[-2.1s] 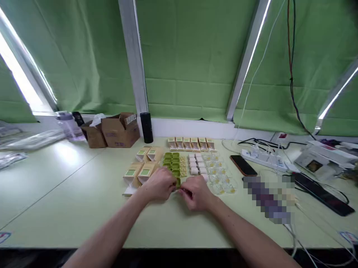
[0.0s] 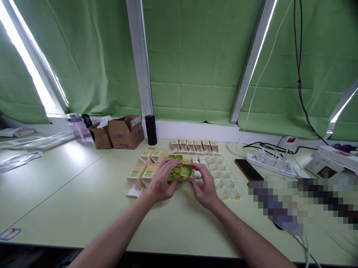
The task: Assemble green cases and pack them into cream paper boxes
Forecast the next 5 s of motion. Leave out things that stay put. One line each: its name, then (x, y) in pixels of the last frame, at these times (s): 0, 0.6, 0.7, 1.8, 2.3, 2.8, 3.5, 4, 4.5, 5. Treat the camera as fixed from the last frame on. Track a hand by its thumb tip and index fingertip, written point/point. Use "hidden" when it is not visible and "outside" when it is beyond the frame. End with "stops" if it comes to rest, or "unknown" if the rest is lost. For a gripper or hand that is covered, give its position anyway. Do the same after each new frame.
green plastic case: (186, 171) (186, 170) (186, 170) (188, 171) (188, 172) (185, 175) (175, 148) (179, 158) (180, 160) (183, 164)
left hand: (180, 177)/(184, 164) (183, 176)/(185, 165) (183, 175)/(184, 165) (178, 171)/(182, 169) (180, 175)/(186, 164) (178, 177)/(189, 169) (178, 155)/(173, 143) (181, 166)/(177, 153) (183, 168)/(176, 156) (185, 172)/(181, 160)
right hand: (190, 177)/(189, 166) (189, 180)/(190, 164) (188, 181)/(191, 163) (190, 177)/(191, 167) (190, 177)/(190, 168) (189, 175)/(189, 167) (191, 185)/(186, 187) (190, 185)/(186, 189) (193, 176)/(186, 175) (195, 167)/(193, 165)

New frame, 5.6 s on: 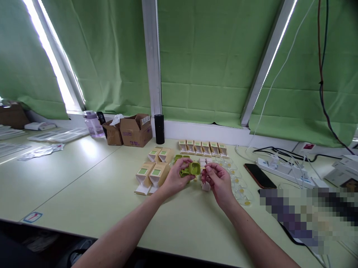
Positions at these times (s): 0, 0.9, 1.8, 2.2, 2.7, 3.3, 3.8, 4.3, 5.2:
small yellow ring clip: (204, 168) (199, 172) hidden hidden (193, 169) stops
left hand: (195, 176)/(192, 163) (197, 179)/(196, 166) (199, 182)/(198, 168) (194, 175)/(195, 161) (194, 174)/(194, 161) (192, 171)/(191, 174) stops
right hand: (206, 167)/(206, 168) (202, 173)/(199, 171) (200, 174)/(198, 176) (203, 177)/(200, 166) (202, 176)/(200, 163) (200, 178)/(198, 166) stops

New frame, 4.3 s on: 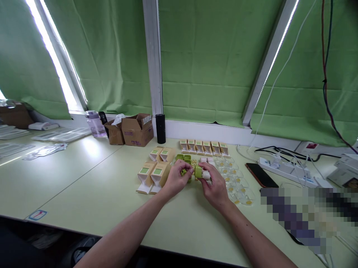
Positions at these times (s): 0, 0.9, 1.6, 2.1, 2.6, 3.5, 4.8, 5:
left hand: (193, 169)/(192, 173) (192, 169)/(191, 172) (188, 165)/(188, 167) (195, 177)/(198, 163) (196, 176)/(198, 165) (196, 175)/(198, 164) (194, 165)/(192, 178) (190, 165)/(192, 170)

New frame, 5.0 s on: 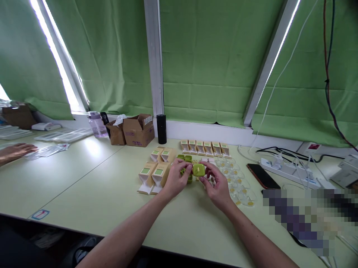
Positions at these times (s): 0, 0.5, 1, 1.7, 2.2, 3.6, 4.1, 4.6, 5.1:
green plastic case: (199, 170) (199, 173) (191, 160) (187, 158) (192, 162) (196, 168) stops
small yellow ring clip: (199, 170) hidden hidden hidden hidden hidden (191, 170) (192, 172) hidden
pale pink-white insert: (205, 187) (205, 187) (207, 184) (205, 173) (205, 168) (203, 170) stops
left hand: (191, 165)/(193, 170) (198, 178)/(204, 168) (193, 166)/(189, 153) (187, 162)/(187, 153) (190, 164)/(193, 156) (198, 170)/(195, 162) (200, 174)/(195, 165) (200, 175)/(194, 171) (199, 177)/(201, 162)
right hand: (201, 176)/(200, 163) (202, 173)/(200, 163) (207, 181)/(206, 179) (204, 175)/(205, 173) (209, 168)/(206, 163) (202, 170)/(201, 167) (203, 169)/(201, 170) (202, 170)/(199, 167) (202, 169)/(204, 169)

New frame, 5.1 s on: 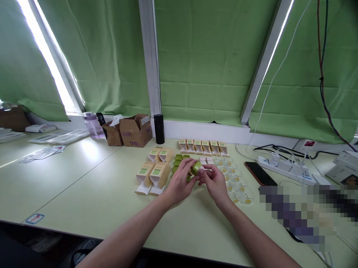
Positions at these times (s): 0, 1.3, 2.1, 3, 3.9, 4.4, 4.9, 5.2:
pale pink-white insert: (200, 171) (197, 173) (195, 172) (196, 172) (196, 171) (197, 168) (202, 165) (199, 164)
left hand: (197, 176)/(198, 162) (197, 171)/(199, 162) (197, 170)/(197, 163) (199, 175)/(197, 161) (197, 170)/(198, 164) (190, 163)/(194, 159) (191, 174)/(198, 162) (192, 173)/(198, 160)
right hand: (199, 169)/(201, 168) (199, 177)/(194, 166) (199, 176)/(193, 165) (199, 177)/(195, 164) (198, 176)/(193, 165) (196, 175)/(199, 164) (202, 166)/(202, 163) (204, 165)/(199, 167)

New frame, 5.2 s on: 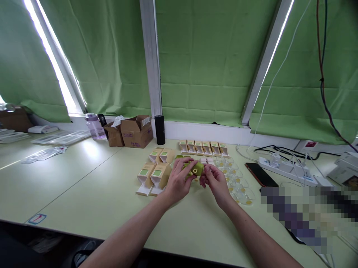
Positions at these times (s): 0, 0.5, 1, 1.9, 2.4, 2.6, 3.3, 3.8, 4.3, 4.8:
green plastic case: (197, 170) (194, 162) (184, 158) (179, 157) (178, 156) (179, 156) (183, 158) (187, 162) (191, 164) (192, 165)
small yellow ring clip: (195, 171) (193, 165) hidden hidden hidden hidden hidden hidden (187, 160) (188, 161)
pale pink-white insert: (200, 164) (195, 162) (189, 159) (185, 156) (183, 156) (185, 156) (187, 161) (191, 166) (194, 167) hidden
clear cover with yellow dot: hidden hidden (232, 197) (218, 179) (199, 165) (198, 167) (197, 169) stops
left hand: (194, 173)/(199, 161) (194, 168)/(193, 162) (185, 158)/(186, 167) (180, 156)/(183, 162) (178, 155)/(182, 162) (179, 156)/(182, 163) (185, 159)/(186, 161) (189, 162)/(189, 164) (191, 164)/(190, 164) (193, 166)/(192, 165)
right hand: (205, 166)/(200, 167) (210, 165)/(201, 169) (225, 167)/(224, 168) (224, 179)/(224, 181) (202, 163)/(203, 160) (203, 163)/(202, 162) (193, 170)/(200, 162) (198, 167)/(201, 163) (199, 167)/(201, 163) (196, 171)/(199, 161)

